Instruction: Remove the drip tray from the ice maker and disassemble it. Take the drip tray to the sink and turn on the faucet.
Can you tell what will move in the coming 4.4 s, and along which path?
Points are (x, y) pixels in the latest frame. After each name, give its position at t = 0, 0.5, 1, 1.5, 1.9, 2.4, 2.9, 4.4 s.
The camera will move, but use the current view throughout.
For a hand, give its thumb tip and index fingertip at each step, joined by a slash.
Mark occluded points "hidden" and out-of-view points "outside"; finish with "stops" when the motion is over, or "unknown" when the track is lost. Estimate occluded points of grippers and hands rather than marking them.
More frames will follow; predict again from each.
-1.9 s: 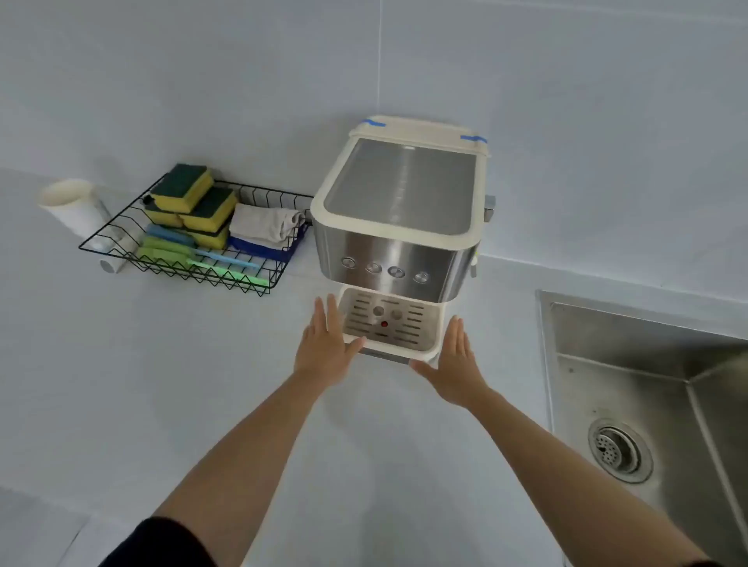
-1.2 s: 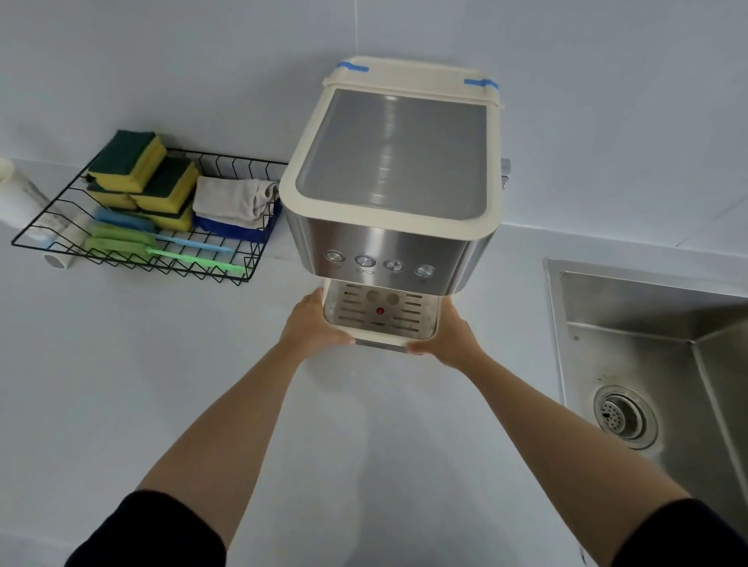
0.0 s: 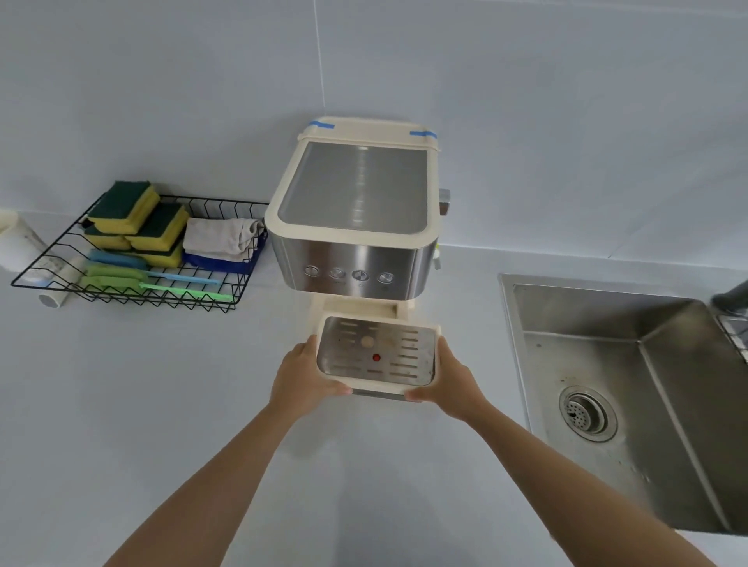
cream plastic drip tray: (378, 355) (446, 409) (520, 484) (516, 487) stops
slotted metal grate: (378, 351) (448, 407) (524, 483) (520, 488) (524, 488) (520, 486) (503, 393) (476, 362)
left hand: (352, 388)/(324, 347) (422, 450)/(390, 396) (508, 539)/(456, 475) (505, 543)/(442, 471) (529, 523)/(503, 463) (527, 532)/(501, 471) (505, 419)/(488, 379) (441, 454)/(422, 440)
right hand: (400, 392)/(417, 340) (477, 458)/(491, 397) (577, 544)/(578, 476) (569, 551)/(564, 464) (549, 505)/(529, 460) (539, 520)/(518, 470) (521, 418)/(504, 376) (576, 446)/(576, 428)

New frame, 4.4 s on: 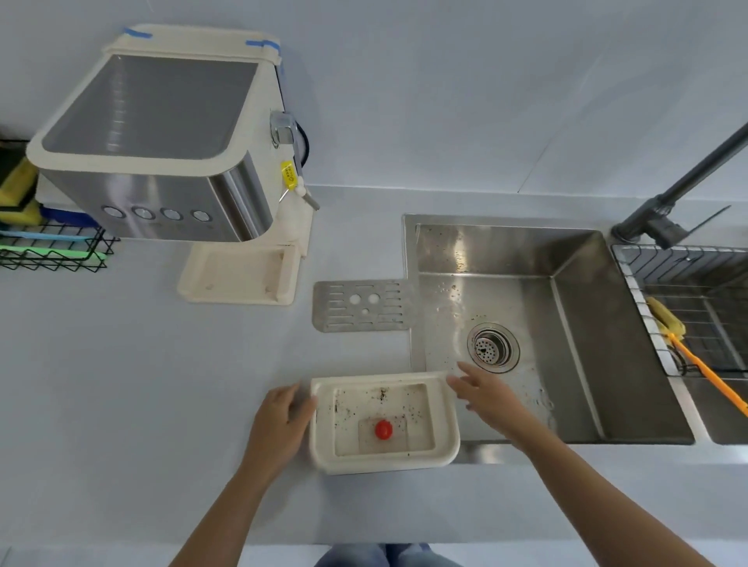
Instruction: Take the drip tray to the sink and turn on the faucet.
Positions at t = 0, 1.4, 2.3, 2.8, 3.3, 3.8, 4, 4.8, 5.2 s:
cream plastic drip tray: (383, 422) (537, 354) (499, 333) (524, 311) (529, 310) (511, 322) (512, 323) (524, 326) (547, 327)
left hand: (312, 398)/(302, 385) (479, 332)/(466, 315) (480, 277)/(461, 272) (551, 236)/(545, 232) (572, 244)/(570, 234) (552, 252)/(546, 242) (552, 253)/(537, 250) (533, 275)/(507, 265) (503, 292)/(498, 308)
right hand: (444, 378)/(455, 362) (593, 335)/(585, 345) (540, 355)/(526, 361) (511, 356)/(493, 351) (494, 361)/(487, 347) (488, 376)/(470, 366) (494, 377)/(474, 368) (552, 365)/(538, 364) (607, 328)/(611, 342)

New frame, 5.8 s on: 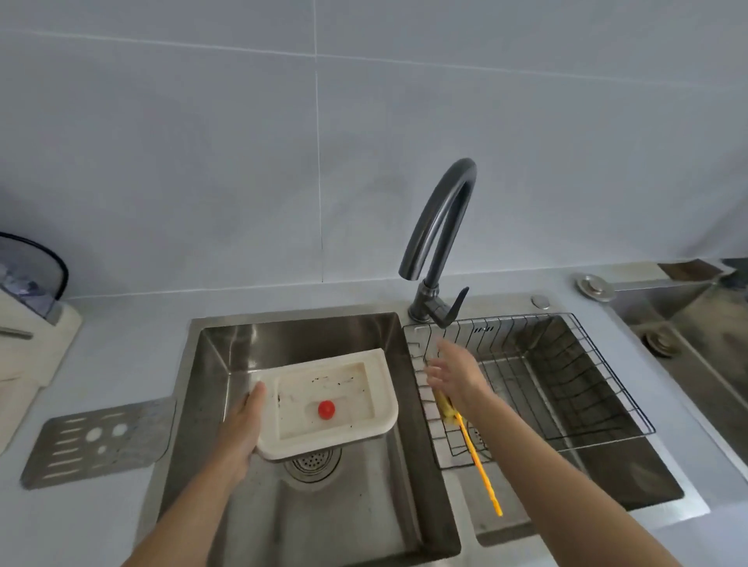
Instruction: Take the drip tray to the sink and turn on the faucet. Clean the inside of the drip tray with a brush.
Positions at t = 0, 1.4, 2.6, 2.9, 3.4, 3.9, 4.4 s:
cream plastic drip tray: (324, 403) (348, 389) (359, 383) (350, 387) (335, 397) (372, 387) (395, 380)
yellow sponge brush with orange handle: (458, 419) (458, 419) (462, 420) (478, 404) (423, 395) (426, 381) (420, 386)
left hand: (261, 383)/(273, 391) (290, 366)/(299, 379) (302, 360)/(309, 367) (291, 367)/(300, 375) (271, 379)/(283, 387) (313, 365)/(323, 372) (337, 356)/(347, 365)
right hand: (429, 340)/(434, 347) (452, 302)/(445, 305) (470, 492)/(483, 471) (513, 454)/(514, 473) (487, 509)/(460, 429) (484, 488)/(455, 421) (480, 509)/(452, 425)

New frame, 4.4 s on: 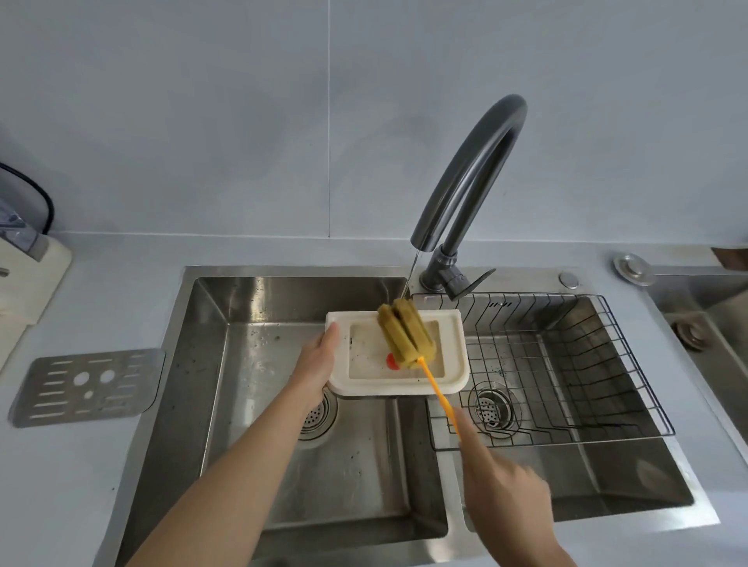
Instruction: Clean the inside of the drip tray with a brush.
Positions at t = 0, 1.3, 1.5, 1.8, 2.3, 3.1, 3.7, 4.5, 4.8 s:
cream plastic drip tray: (396, 353) (440, 339) (446, 351) (440, 340) (404, 326) (348, 323) (331, 328) (333, 326) (336, 307)
yellow sponge brush with orange handle: (422, 364) (417, 355) (425, 378) (422, 345) (432, 369) (391, 357) (397, 325) (398, 381) (435, 382)
left hand: (335, 322)/(346, 332) (373, 298)/(391, 308) (382, 307)/(397, 318) (374, 304)/(390, 311) (342, 290)/(357, 298) (284, 289)/(298, 295) (273, 293)/(278, 287) (298, 299)/(286, 287) (312, 284)/(288, 264)
right hand: (471, 504)/(452, 414) (468, 463)/(446, 403) (490, 486)/(453, 425) (474, 456)/(451, 394) (501, 453)/(475, 403) (472, 357)/(442, 337) (470, 343)/(449, 324) (503, 493)/(458, 436) (505, 415)/(474, 395)

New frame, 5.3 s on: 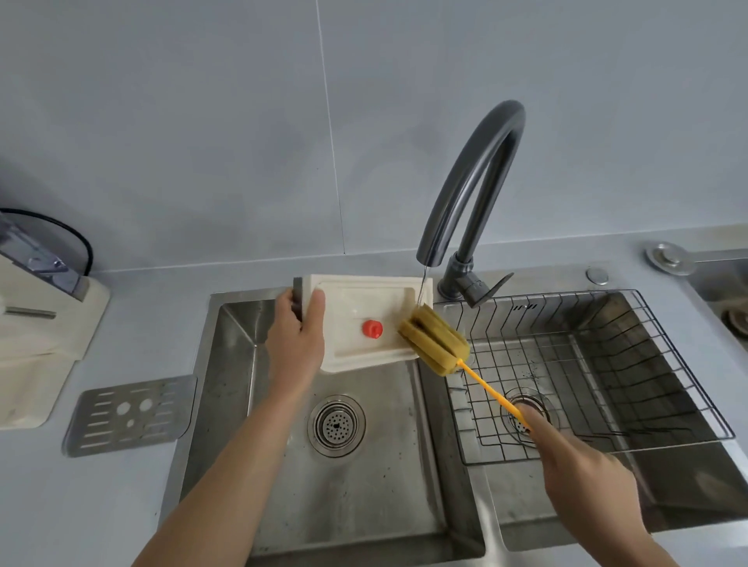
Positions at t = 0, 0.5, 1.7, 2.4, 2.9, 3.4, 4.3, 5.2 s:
cream plastic drip tray: (366, 323) (352, 333) (474, 374) (412, 364) (376, 346) (361, 337) (338, 328) (370, 329)
yellow sponge brush with orange handle: (462, 365) (469, 332) (472, 376) (457, 364) (445, 357) (426, 380) (481, 355) (505, 379)
left hand: (316, 287)/(309, 291) (286, 301)/(287, 300) (408, 321)/(421, 333) (357, 325)/(363, 332) (315, 313)/(323, 312) (312, 311)/(319, 315) (277, 310)/(281, 306) (296, 309)/(311, 312)
right hand: (552, 494)/(515, 419) (530, 421)/(513, 385) (549, 497)/(517, 430) (544, 469)/(502, 410) (530, 437)/(495, 397) (501, 447)/(465, 400) (545, 416)/(521, 391) (528, 428)/(518, 433)

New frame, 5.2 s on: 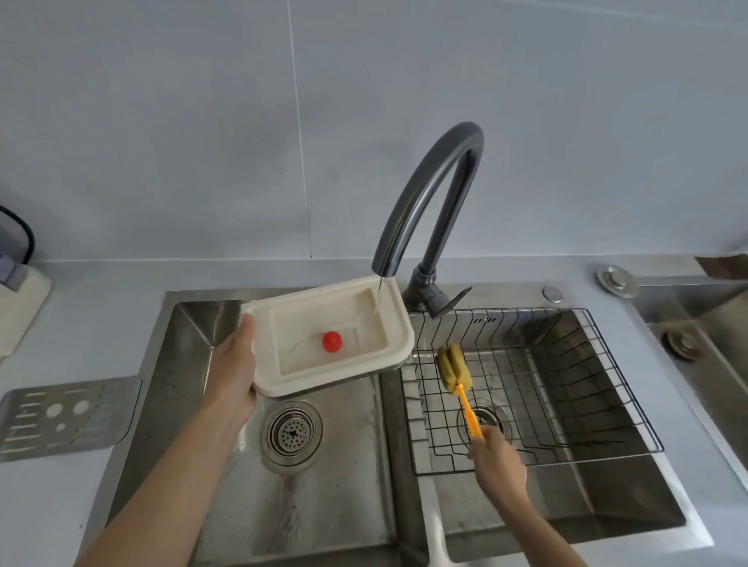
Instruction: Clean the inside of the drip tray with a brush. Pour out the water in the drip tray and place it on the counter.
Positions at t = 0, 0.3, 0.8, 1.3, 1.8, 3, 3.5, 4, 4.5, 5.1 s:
cream plastic drip tray: (328, 336) (331, 337) (334, 340) (329, 349) (258, 412) (260, 455) (238, 440) (269, 476) (281, 449) (284, 441)
left hand: (251, 312)/(268, 316) (255, 311)/(270, 316) (258, 312)/(276, 318) (253, 321)/(272, 327) (189, 372)/(204, 385) (305, 370)/(285, 376) (255, 345)/(234, 346) (228, 418)/(214, 440) (229, 400)/(219, 424) (229, 396)/(220, 425)
right hand: (479, 439)/(469, 443) (466, 432)/(475, 417) (464, 261)/(452, 284) (430, 289)/(444, 282) (326, 432)/(322, 402) (222, 532)/(195, 529) (245, 515)/(219, 522) (316, 501)/(299, 503) (328, 464)/(319, 468) (341, 457)/(333, 458)

